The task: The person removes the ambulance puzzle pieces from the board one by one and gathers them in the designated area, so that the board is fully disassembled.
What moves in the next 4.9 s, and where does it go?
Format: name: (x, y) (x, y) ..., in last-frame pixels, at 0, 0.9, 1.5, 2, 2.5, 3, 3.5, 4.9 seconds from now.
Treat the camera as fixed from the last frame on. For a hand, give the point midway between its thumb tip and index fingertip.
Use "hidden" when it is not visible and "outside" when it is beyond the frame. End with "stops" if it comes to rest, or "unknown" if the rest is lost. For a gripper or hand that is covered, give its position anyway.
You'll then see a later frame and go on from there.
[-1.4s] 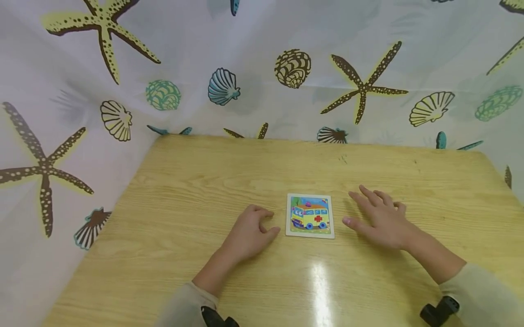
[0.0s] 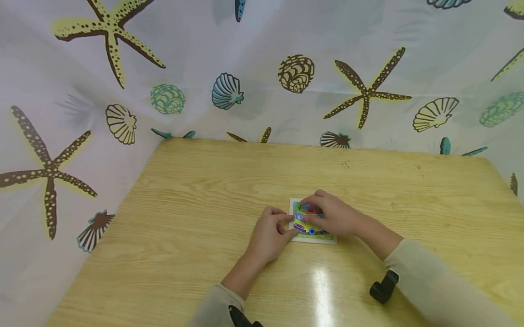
green tree puzzle piece: (300, 207) (299, 207) (299, 207) (299, 206) (302, 206) (320, 202) (334, 205) (342, 210)
right hand: (284, 207) (277, 206) (278, 205) (280, 203) (288, 199) (301, 194) (315, 195) (315, 199)

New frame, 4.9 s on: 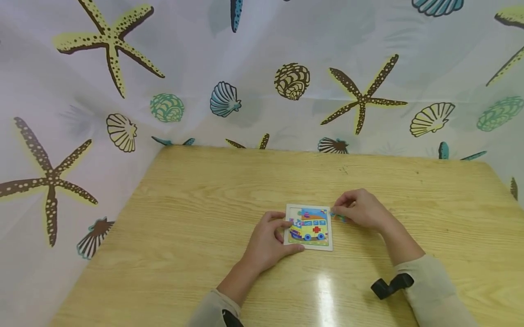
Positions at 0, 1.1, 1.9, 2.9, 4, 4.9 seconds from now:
blue puzzle piece with pink siren: (309, 213) (308, 213) (308, 214) (310, 211) (333, 213) (362, 214)
right hand: (313, 205) (286, 210) (284, 213) (291, 203) (314, 204) (337, 208)

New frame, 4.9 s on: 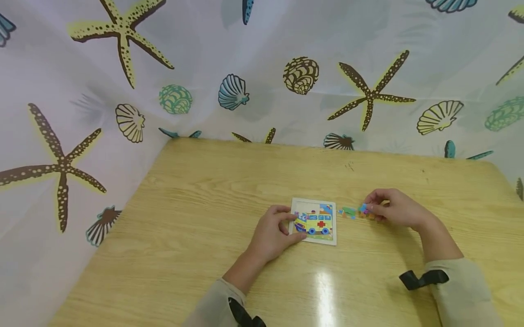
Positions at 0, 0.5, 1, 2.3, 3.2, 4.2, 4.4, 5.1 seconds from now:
right hand: (342, 203) (343, 206) (344, 205) (337, 199) (312, 205) (304, 210) (304, 210) (310, 204)

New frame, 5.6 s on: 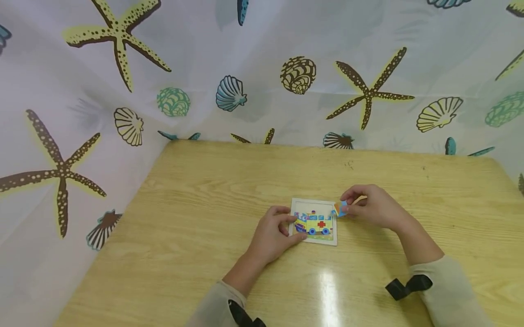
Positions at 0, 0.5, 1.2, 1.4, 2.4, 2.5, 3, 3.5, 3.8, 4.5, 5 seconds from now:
blue and orange corner puzzle piece: (341, 209) (346, 207) (367, 210) (373, 211) (399, 210) (400, 211) (399, 211) (399, 213) hidden hidden hidden
right hand: (321, 202) (327, 200) (344, 204) (350, 205) (373, 203) (375, 203) (373, 204) (369, 200) (356, 199) (330, 198) (311, 198)

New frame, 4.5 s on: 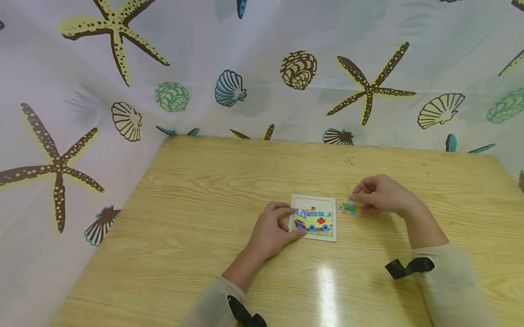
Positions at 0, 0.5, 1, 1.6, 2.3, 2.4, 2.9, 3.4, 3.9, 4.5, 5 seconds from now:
ambulance windshield puzzle piece: (301, 215) (301, 215) (301, 215) (301, 215) (301, 214) (300, 215) (300, 215) (300, 215) (308, 218) (325, 215) (338, 218)
right hand: (330, 195) (311, 194) (295, 199) (286, 209) (286, 208) (287, 208) (287, 208) (288, 207) (295, 207) (310, 207) (320, 209)

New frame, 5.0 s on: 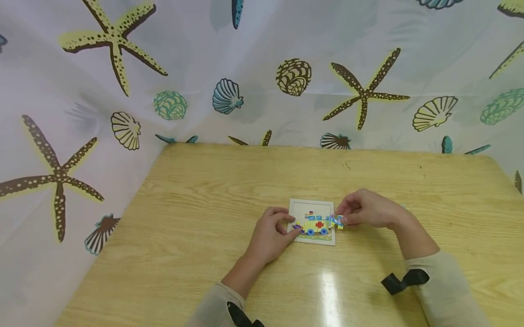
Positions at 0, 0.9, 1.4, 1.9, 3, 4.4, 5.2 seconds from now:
right hand: (319, 213) (326, 219) (324, 219) (319, 215) (292, 212) (293, 211) (301, 209)

